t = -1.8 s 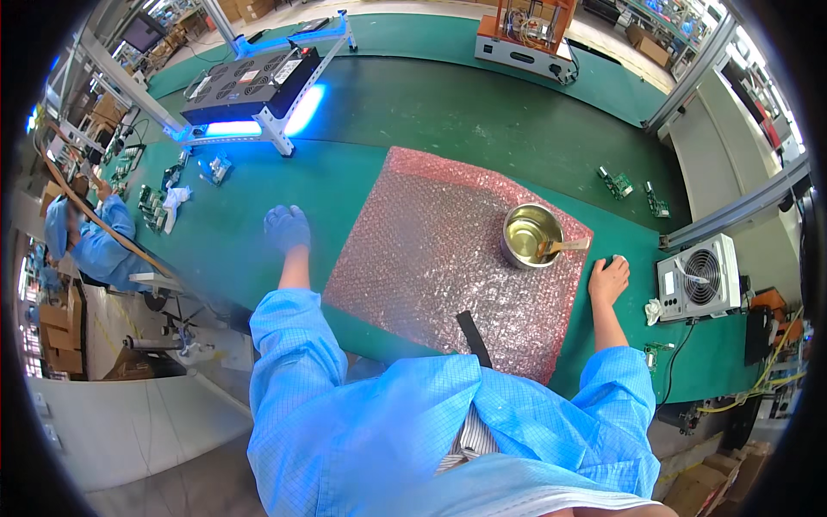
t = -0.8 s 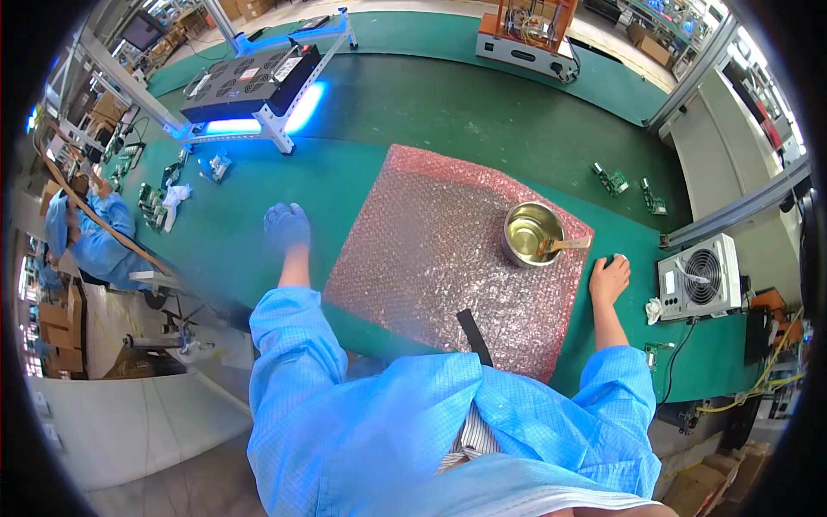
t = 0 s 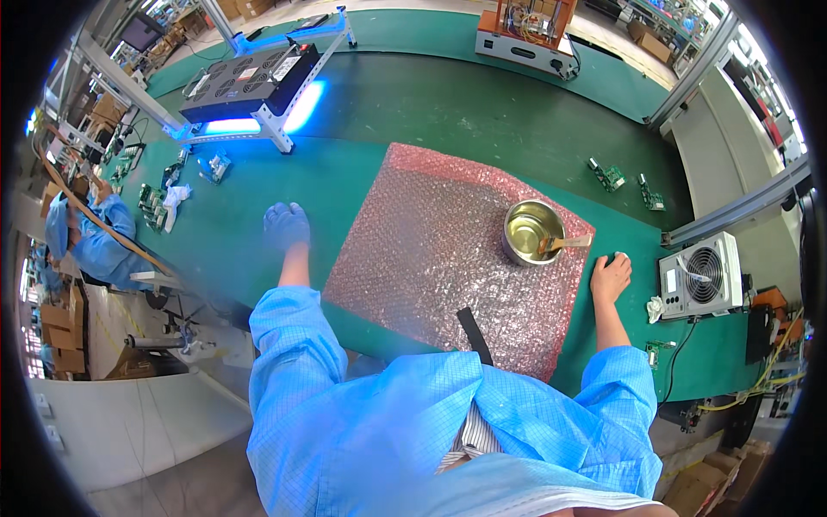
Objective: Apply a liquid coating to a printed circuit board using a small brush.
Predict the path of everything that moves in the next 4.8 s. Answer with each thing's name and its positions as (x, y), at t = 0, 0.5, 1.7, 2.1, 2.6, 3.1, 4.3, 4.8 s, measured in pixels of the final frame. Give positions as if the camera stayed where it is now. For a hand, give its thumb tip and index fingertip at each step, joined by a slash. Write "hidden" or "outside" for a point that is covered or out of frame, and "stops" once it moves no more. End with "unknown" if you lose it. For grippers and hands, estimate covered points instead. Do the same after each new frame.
green circuit board: (610, 177) (610, 177) (610, 177) (610, 177) (610, 177) (610, 177) (593, 166) (499, 188)
left hand: (291, 204)/(280, 208) (291, 205)/(280, 207) (291, 204)/(279, 207) (291, 204)/(280, 212) (301, 181)/(288, 186) (563, 161)/(544, 160) (425, 179)/(428, 183) (426, 211)/(441, 212)
right hand: (607, 258)/(619, 255) (607, 257)/(619, 255) (606, 258)/(619, 255) (605, 258)/(618, 255) (606, 252)/(614, 251) (602, 251)/(610, 246) (560, 246)/(579, 231) (598, 230)/(590, 236)

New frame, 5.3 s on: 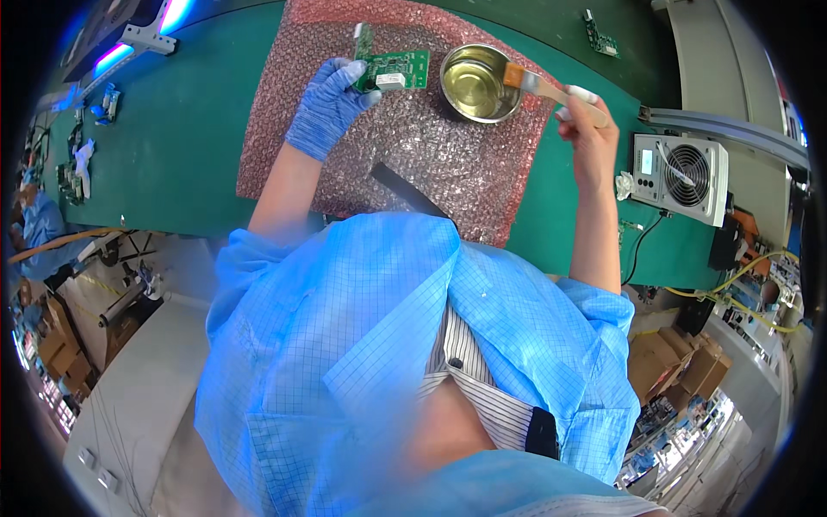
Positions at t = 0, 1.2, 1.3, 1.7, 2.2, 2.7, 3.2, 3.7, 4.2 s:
wooden-handled brush: (553, 93) (561, 116) (574, 116) (528, 97) (507, 105) (502, 108) (489, 113) (507, 96) (492, 117)
green circuit board: (394, 70) (422, 82) (423, 84) (447, 108) (448, 115) (444, 101) (438, 100) (439, 102) (433, 66)
left hand: (354, 68)/(353, 70) (387, 58)/(395, 56) (391, 56)/(401, 54) (436, 68)/(438, 65) (437, 71)/(441, 62) (431, 63)/(429, 54) (431, 65)/(426, 56) (427, 66)/(424, 57) (403, 49)/(395, 36)
right hand: (574, 97)/(566, 92) (586, 117)/(577, 113) (598, 118)/(589, 113) (548, 109)/(539, 92) (522, 108)/(514, 96) (514, 111)/(507, 104) (498, 113)/(495, 107) (518, 97)/(509, 92) (505, 109)/(500, 107)

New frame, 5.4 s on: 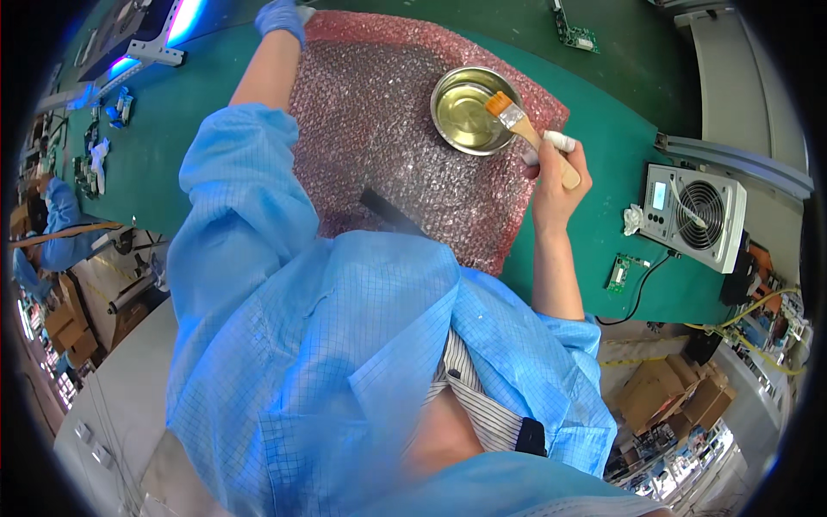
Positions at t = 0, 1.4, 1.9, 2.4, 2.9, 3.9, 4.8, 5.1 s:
wooden-handled brush: (530, 134) (517, 134) (575, 151) (516, 137) (497, 166) (476, 153) (486, 144) (482, 133)
green circuit board: (578, 37) (339, 14) (400, 78) (436, 139) (431, 130) (434, 111) (428, 71) (431, 63)
left hand: outside (322, 7)/(331, 9) (363, 54)/(377, 41) (430, 90)/(445, 86) (425, 89)/(436, 80) (422, 76)/(427, 65) (391, 60)/(390, 47) (392, 55)/(388, 41)
right hand: (546, 141)/(543, 137) (526, 128)/(522, 130) (592, 146)/(582, 142) (530, 154)/(524, 132) (506, 167)/(502, 162) (477, 158)/(479, 150) (499, 141)/(494, 139) (493, 126)/(486, 126)

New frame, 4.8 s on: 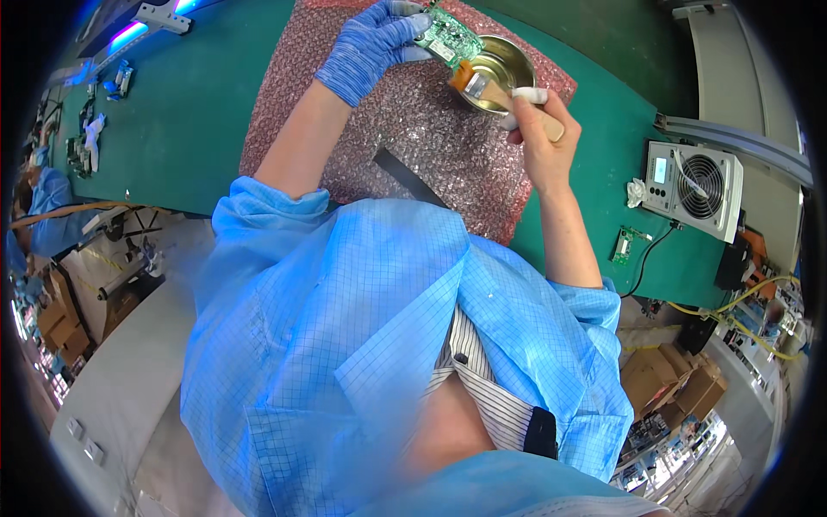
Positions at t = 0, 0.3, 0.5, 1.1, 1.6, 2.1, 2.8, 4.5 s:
wooden-handled brush: (507, 101) (503, 91) (507, 89) (581, 107) (616, 118) (621, 117) (623, 120) (625, 112)
green circuit board: (447, 36) (449, 30) (441, 19) outside stops
left hand: (416, 20)/(414, 9) (417, 15)/(412, 4) (409, 5)/outside outside (173, 114)/(165, 121) (187, 135)/(176, 141) (180, 131)/(172, 134) (180, 125)/(171, 130)
right hand: (519, 98)/(514, 97) (514, 84)/(506, 85) (525, 88)/(519, 88) (568, 111)/(569, 106) (583, 118)/(601, 108) (591, 116)/(608, 108) (596, 119)/(611, 110) (600, 106)/(615, 99)

